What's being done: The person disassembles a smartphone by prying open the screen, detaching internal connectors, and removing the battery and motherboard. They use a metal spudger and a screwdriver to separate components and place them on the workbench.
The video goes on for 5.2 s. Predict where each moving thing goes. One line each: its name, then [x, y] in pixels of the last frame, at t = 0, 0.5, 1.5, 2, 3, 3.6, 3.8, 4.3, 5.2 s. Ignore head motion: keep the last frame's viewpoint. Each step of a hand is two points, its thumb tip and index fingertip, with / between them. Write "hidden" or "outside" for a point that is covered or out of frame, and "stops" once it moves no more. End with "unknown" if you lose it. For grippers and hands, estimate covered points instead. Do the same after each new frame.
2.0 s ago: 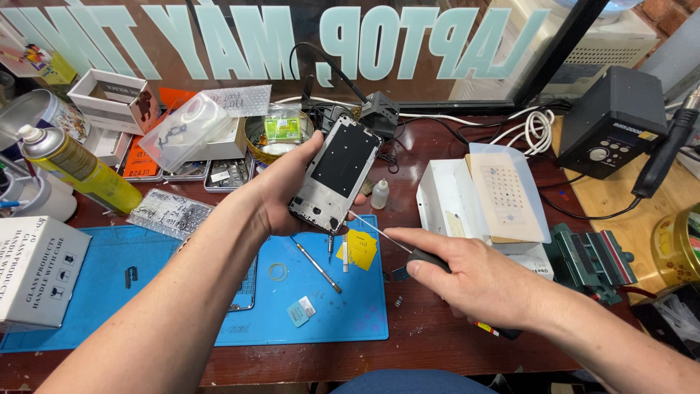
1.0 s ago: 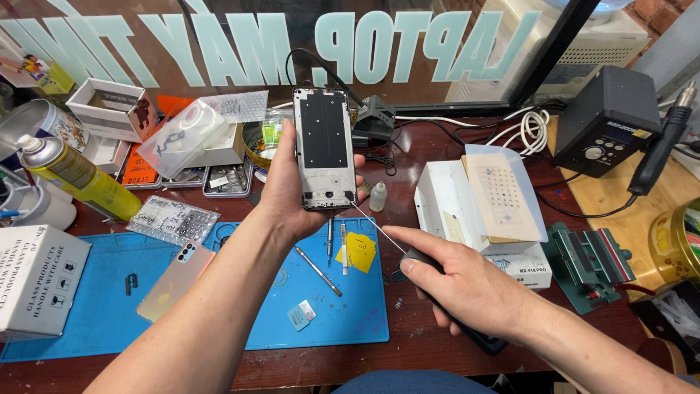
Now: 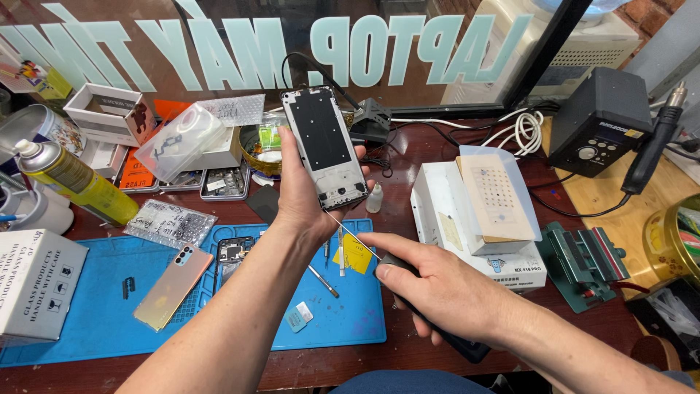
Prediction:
silver and black phone frame: [325, 147] [367, 180] [302, 176] [324, 167] [334, 164] [341, 163] [343, 165] [345, 162] [351, 162]
black electric screwdriver tool: [413, 287] [437, 228] [441, 228] [448, 234] [434, 245] [424, 251] [423, 256] [413, 266] [396, 266]
left hand: [277, 129]/[343, 133] [361, 169]/[393, 178] [285, 188]/[295, 179] [306, 179]/[311, 169] [320, 176]/[322, 168] [326, 173]/[331, 166] [328, 175]/[333, 168] [329, 173]/[335, 166] [322, 172]/[339, 163]
right hand: [377, 269]/[361, 236] [411, 198]/[422, 187] [411, 217]/[394, 186] [417, 216]/[407, 190] [399, 233]/[389, 203] [389, 241]/[377, 211] [389, 247]/[375, 215] [380, 256]/[367, 225] [364, 257]/[348, 225]

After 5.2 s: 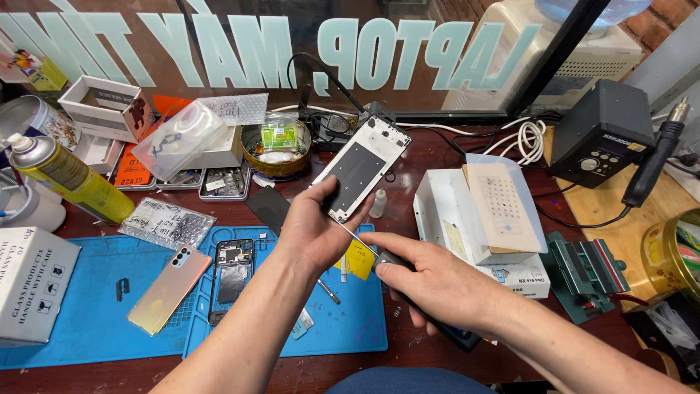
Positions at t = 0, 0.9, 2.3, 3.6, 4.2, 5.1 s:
silver and black phone frame: [360, 170] [314, 164] [246, 244] [326, 205] [221, 264] outside
black electric screwdriver tool: [407, 278] [443, 258] [407, 261] [382, 268] [382, 268] hidden
left hand: [331, 179]/[348, 171] [339, 179]/[342, 174] [261, 242]/[267, 243] [272, 213]/[237, 193] [238, 231]/[222, 226] outside
right hand: [376, 270]/[358, 234] [410, 250]/[397, 210] [399, 233]/[408, 238] [364, 193]/[361, 198] [244, 208]/[245, 221] outside

